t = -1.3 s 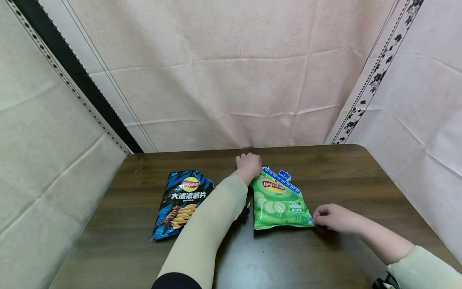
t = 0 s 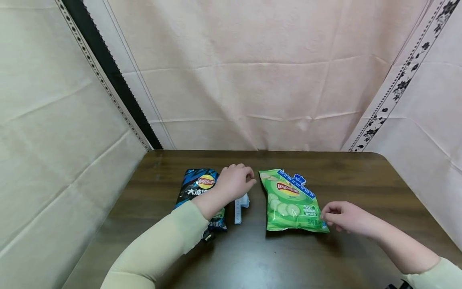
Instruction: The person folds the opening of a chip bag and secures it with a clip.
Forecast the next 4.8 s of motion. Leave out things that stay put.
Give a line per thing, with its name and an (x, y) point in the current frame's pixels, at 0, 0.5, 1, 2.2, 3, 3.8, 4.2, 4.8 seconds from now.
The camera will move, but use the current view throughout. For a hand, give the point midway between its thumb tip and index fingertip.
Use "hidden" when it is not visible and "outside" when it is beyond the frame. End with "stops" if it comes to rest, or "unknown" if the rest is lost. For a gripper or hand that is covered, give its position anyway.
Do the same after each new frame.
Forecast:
black and blue chip bag: (195, 192) (195, 192) (195, 192) (195, 192) (201, 200) (201, 197) (197, 198) (192, 201)
left hand: (253, 181) (238, 176) (222, 171) (202, 165) (203, 170) (201, 165) (200, 162) (189, 157)
right hand: (319, 219) (307, 217) (285, 215) (230, 230) (224, 230) stops

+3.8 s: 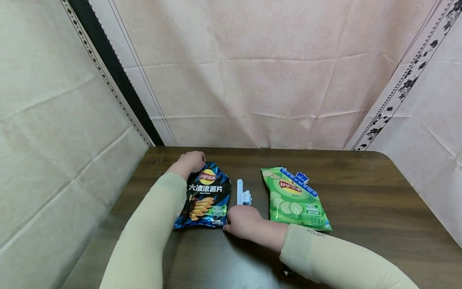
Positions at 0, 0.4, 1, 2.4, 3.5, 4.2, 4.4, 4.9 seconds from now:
black and blue chip bag: (205, 197) (201, 199) (196, 204) (185, 210) (178, 220) (185, 221) (185, 221) (184, 216)
left hand: (203, 163) (202, 160) (191, 155) (192, 156) (195, 161) stops
right hand: (227, 228) (227, 229) (227, 229) (226, 211) (227, 184) (231, 183) stops

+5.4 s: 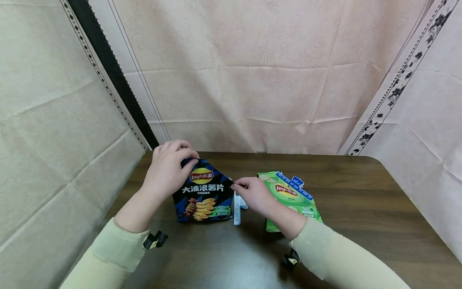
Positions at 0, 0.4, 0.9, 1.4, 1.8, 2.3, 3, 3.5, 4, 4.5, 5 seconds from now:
right hand: (230, 186) (230, 185) (230, 186) (230, 186) (229, 186) (226, 187) (226, 188) (226, 189) (231, 186) (237, 188) (239, 193)

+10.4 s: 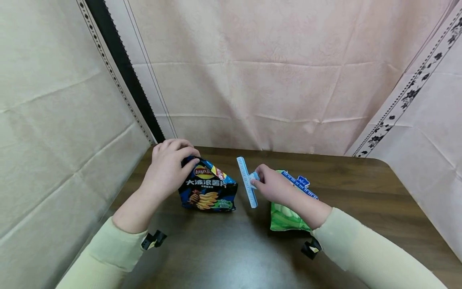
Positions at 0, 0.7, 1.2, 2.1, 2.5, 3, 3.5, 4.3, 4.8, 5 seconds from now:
light blue bag clip: (248, 181) (248, 178) (247, 179) (245, 188) (241, 187) (239, 185) (233, 181) (232, 178) (228, 177) (228, 177)
right hand: (251, 179) (252, 178) (251, 179) (249, 188) (245, 187) (241, 185) (236, 181) (236, 179) (232, 177) (231, 177)

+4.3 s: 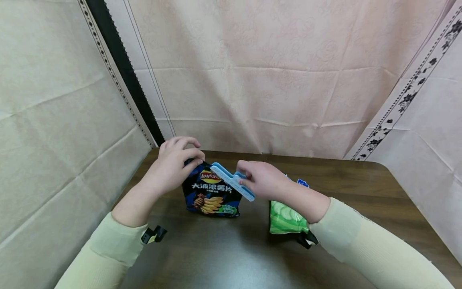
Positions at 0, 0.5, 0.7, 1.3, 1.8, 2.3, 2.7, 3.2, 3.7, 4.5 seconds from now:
light blue bag clip: (233, 181) (229, 180) (228, 179) (231, 179) (229, 178) (227, 178) (226, 177) stops
right hand: (236, 181) (232, 180) (232, 179) (234, 179) (234, 179) (231, 179) (229, 178) (228, 177) (228, 176) (228, 173)

